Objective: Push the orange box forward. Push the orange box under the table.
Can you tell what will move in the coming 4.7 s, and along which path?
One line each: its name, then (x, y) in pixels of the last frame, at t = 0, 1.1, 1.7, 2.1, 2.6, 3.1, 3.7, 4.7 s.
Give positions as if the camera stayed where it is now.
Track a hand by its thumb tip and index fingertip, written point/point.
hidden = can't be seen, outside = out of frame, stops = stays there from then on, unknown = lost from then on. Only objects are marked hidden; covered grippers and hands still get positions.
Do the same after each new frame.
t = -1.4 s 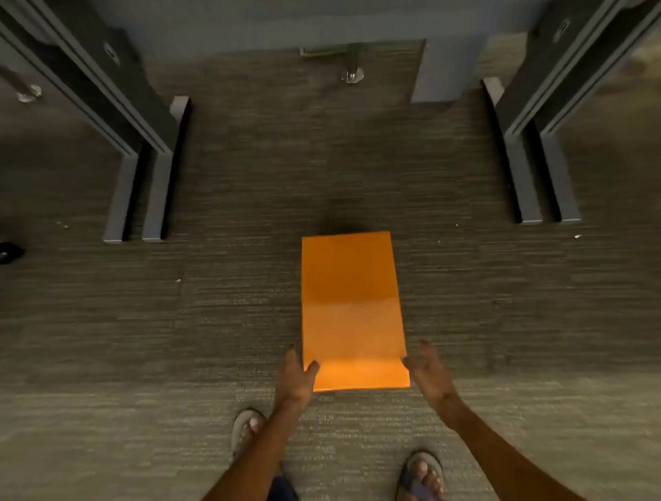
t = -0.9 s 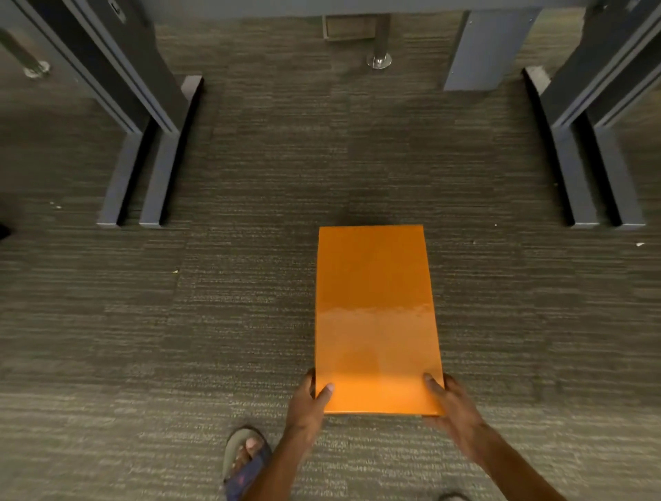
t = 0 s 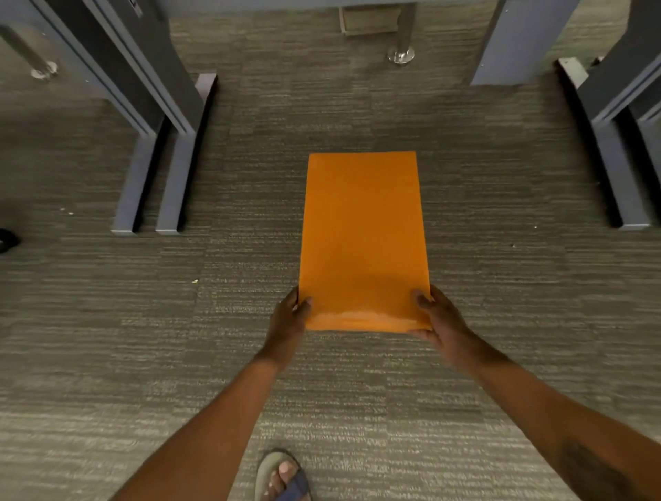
orange box: (365, 241) (337, 203) stops
left hand: (316, 295)/(316, 284) (289, 245)/(293, 247) (291, 244)/(290, 247) (296, 255)/(279, 227) (301, 264)/(290, 223) (293, 270)/(280, 228) (302, 262)/(281, 215) (289, 249)/(287, 250)
right hand: (414, 290)/(417, 281) (379, 244)/(384, 240) (377, 239)/(383, 236) (365, 248)/(386, 222) (368, 255)/(384, 227) (365, 261)/(383, 233) (382, 245)/(397, 210) (376, 246)/(385, 246)

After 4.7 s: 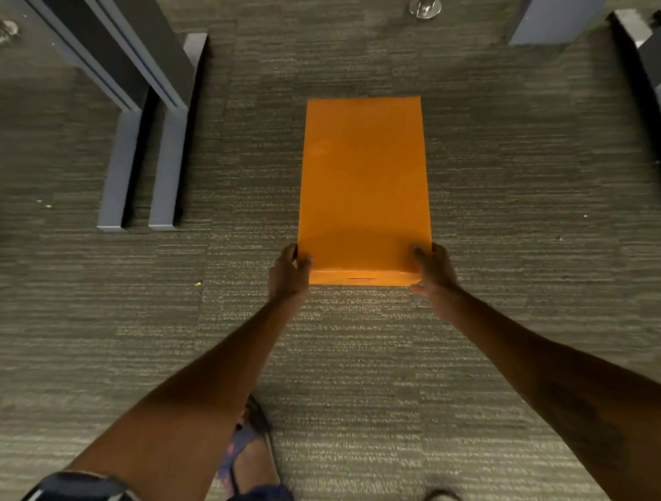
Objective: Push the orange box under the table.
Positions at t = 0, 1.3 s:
orange box: (365, 190) (226, 143)
left hand: (310, 252)/(307, 251) (166, 193)/(180, 189)
right hand: (414, 246)/(421, 244) (269, 180)/(275, 178)

